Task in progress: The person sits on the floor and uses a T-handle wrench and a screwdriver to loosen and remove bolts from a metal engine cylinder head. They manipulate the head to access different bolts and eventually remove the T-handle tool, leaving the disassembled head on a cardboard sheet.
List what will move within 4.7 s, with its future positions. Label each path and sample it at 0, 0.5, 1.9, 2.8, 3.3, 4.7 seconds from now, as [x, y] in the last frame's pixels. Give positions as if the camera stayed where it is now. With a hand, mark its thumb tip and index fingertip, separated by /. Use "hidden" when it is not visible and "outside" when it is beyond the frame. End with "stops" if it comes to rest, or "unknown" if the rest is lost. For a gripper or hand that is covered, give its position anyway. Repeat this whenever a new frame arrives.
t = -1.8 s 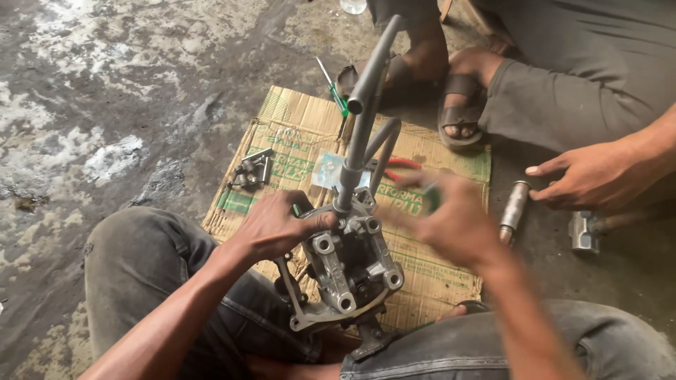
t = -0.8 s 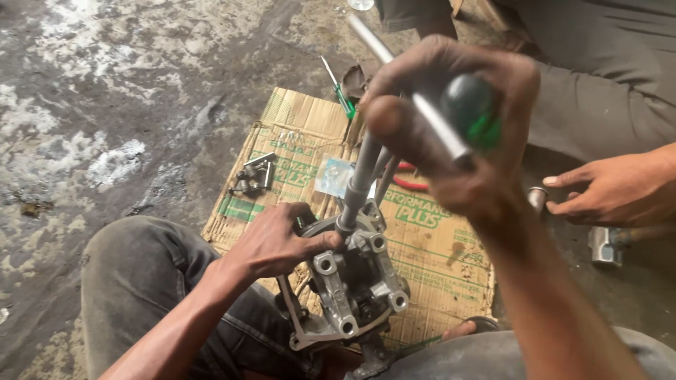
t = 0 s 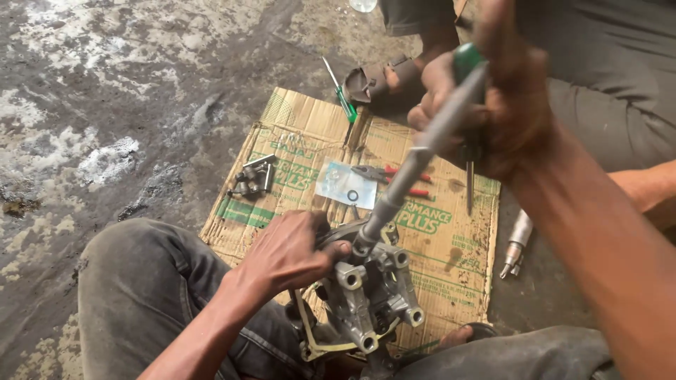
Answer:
steel T-handle tool with C-shaped frame: [407, 177] [361, 190] [443, 209] [429, 238] [426, 262] [458, 252]
screwdriver with thick dark green handle: [470, 132] [438, 121] [536, 138] [412, 184] [489, 279] hidden
left hand: [345, 249]/[311, 253] [346, 252]/[318, 256] [358, 260]/[320, 251] [358, 279]/[340, 255] [362, 273]/[347, 256] [368, 282]/[342, 249]
right hand: [517, 7]/[463, 119] [382, 98]/[395, 134] [490, 112]/[519, 142] [456, 181]/[433, 180] [416, 202]/[429, 181] unknown

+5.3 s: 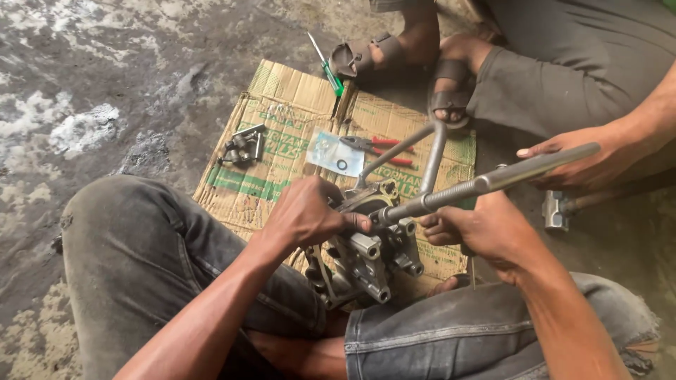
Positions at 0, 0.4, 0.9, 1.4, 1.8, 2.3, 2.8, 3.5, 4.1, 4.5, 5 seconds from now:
screwdriver with thick dark green handle: [467, 251] [442, 266] [433, 280] [449, 273] [449, 232] [426, 201] [423, 198] [423, 197] [421, 198] [419, 202] [421, 210]
left hand: [371, 232]/[337, 215] [369, 230]/[337, 214] [366, 227]/[342, 205] [369, 228]/[339, 210] [369, 234]/[337, 220] [370, 233]/[336, 215] [371, 233]/[335, 217] [370, 232]/[335, 213] [373, 234]/[337, 212] [371, 232]/[340, 211] [362, 221]/[366, 220]
right hand: [439, 213]/[436, 211] [421, 246]/[417, 234] [415, 257]/[407, 234] [424, 255]/[428, 227] [419, 202]/[418, 200] [388, 201]/[389, 166] [392, 211]/[378, 163] [392, 209]/[400, 183] [393, 211]/[402, 188] [393, 213]/[399, 187] [390, 217]/[400, 204]

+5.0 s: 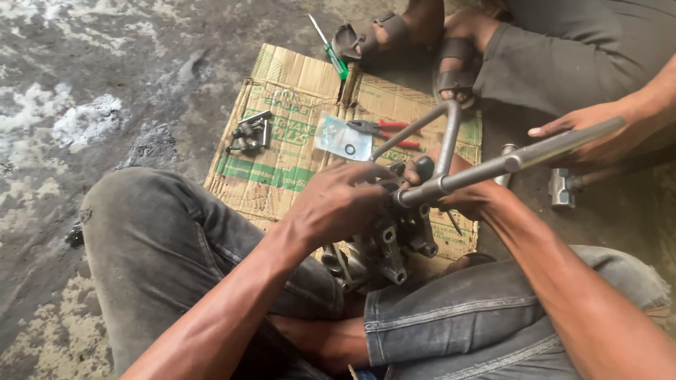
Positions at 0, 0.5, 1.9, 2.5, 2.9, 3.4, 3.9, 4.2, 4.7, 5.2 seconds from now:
screwdriver with thick dark green handle: [435, 190] [432, 189] [460, 187] [435, 199] [434, 196] [452, 192] [469, 189] [481, 186] [537, 179] [641, 167]
left hand: [378, 202]/[382, 201] [377, 217]/[390, 202] [378, 211]/[379, 205] [377, 216]/[394, 202] [378, 216]/[392, 201] [384, 215]/[390, 203] [378, 217]/[391, 207] [387, 212]/[385, 206] [385, 216]/[385, 214] [382, 223]/[386, 221]
right hand: [404, 198]/[414, 185] [399, 194]/[413, 182] [522, 128]/[518, 160] [494, 139]/[495, 168] [489, 138]/[492, 160] [474, 109]/[471, 145] [529, 123]/[511, 162] [553, 121]/[534, 141] [647, 95]/[611, 133] [545, 178]/[549, 146]

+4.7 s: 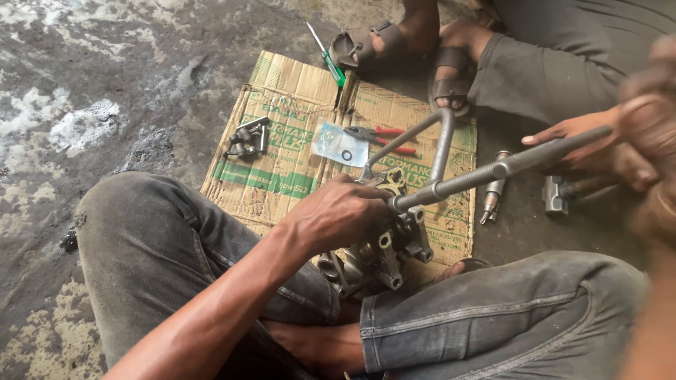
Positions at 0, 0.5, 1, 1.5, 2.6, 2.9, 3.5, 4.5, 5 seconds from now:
steel T-handle tool with C-shaped frame: [458, 184] [463, 191] [466, 196] [454, 190] [459, 193] [462, 194] [466, 191] [469, 189] [464, 197]
screwdriver with thick dark green handle: [532, 185] [631, 174] outside [570, 162] [581, 159] [585, 158] [569, 158] [570, 150] hidden
left hand: [383, 220]/[383, 218] [380, 228]/[385, 226] [375, 226]/[382, 227] stops
right hand: [636, 105]/[602, 141] [539, 185]/[543, 153] [534, 139]/[551, 146] [514, 183]/[536, 151] [528, 181]/[545, 157] [516, 169]/[553, 181] [519, 169]/[546, 169] [513, 161]/[554, 186] [515, 163]/[511, 173]

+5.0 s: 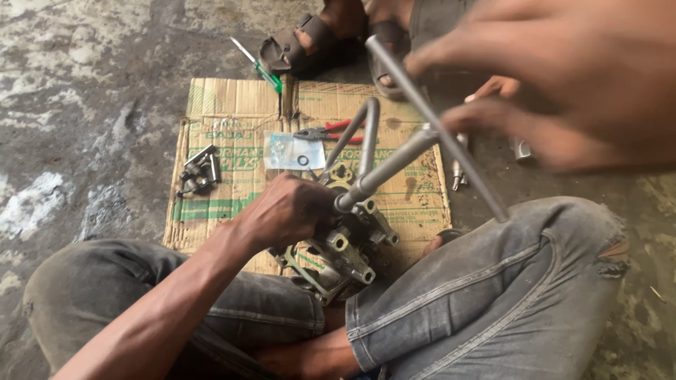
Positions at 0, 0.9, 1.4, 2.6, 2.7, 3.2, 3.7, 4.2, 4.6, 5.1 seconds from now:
steel T-handle tool with C-shaped frame: [384, 170] [377, 173] [377, 173] [361, 172] [361, 170] [370, 165] [366, 172] [356, 185] [349, 187] [331, 193]
screwdriver with thick dark green handle: hidden hidden hidden hidden hidden [438, 70] [415, 180] [478, 153] [458, 171] [438, 189]
left hand: [329, 216]/[333, 218] [316, 218]/[332, 211] [319, 214]/[334, 214] [324, 217]/[337, 211] [324, 217]/[337, 210] [317, 214]/[333, 209] [319, 216]/[328, 210] [321, 218]/[332, 214] [315, 218]/[336, 208] [314, 216]/[334, 197]
right hand: [418, 123]/[424, 132] [436, 161]/[485, 134] [414, 140]/[456, 125] [417, 132]/[393, 136] [410, 128]/[390, 134] [393, 121]/[428, 22] [345, 167]/[351, 120] [367, 152]/[437, 96] [391, 171]/[339, 158] [367, 172]/[410, 180]

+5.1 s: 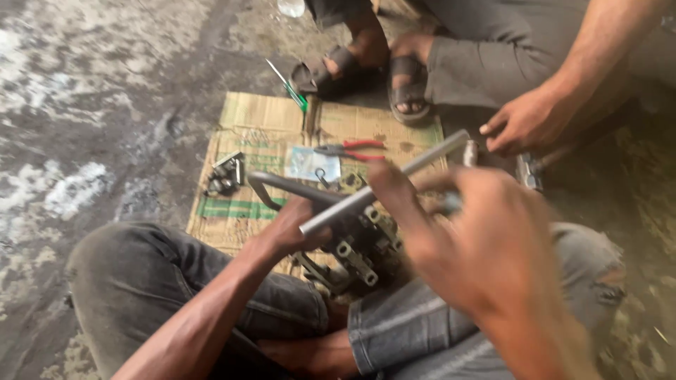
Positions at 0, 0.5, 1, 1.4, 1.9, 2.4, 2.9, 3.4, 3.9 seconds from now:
metal engine cylinder head: [341, 245] [348, 245] [346, 242] [351, 239] [352, 235] stops
steel T-handle tool with C-shaped frame: [354, 201] [366, 190] [371, 189] [360, 198] [376, 189] [381, 184] [371, 186] [380, 174] [385, 167]
screwdriver with thick dark green handle: [449, 204] [399, 148] [502, 117] hidden hidden hidden hidden [415, 78] [476, 45]
left hand: [332, 226]/[351, 210] [327, 229]/[338, 218] [338, 224]/[355, 213] [338, 218]/[350, 216] [334, 223]/[358, 203] [334, 218]/[352, 199] [334, 218]/[346, 204] [340, 215]/[345, 208] [334, 215]/[344, 204]
right hand: [387, 183]/[425, 195] [384, 192]/[363, 186] [438, 139]/[445, 126] [414, 195]/[374, 172] [429, 146]/[441, 165] [437, 162]/[390, 112] [460, 137]/[406, 139] [419, 126]/[429, 84] [415, 119]/[451, 106]

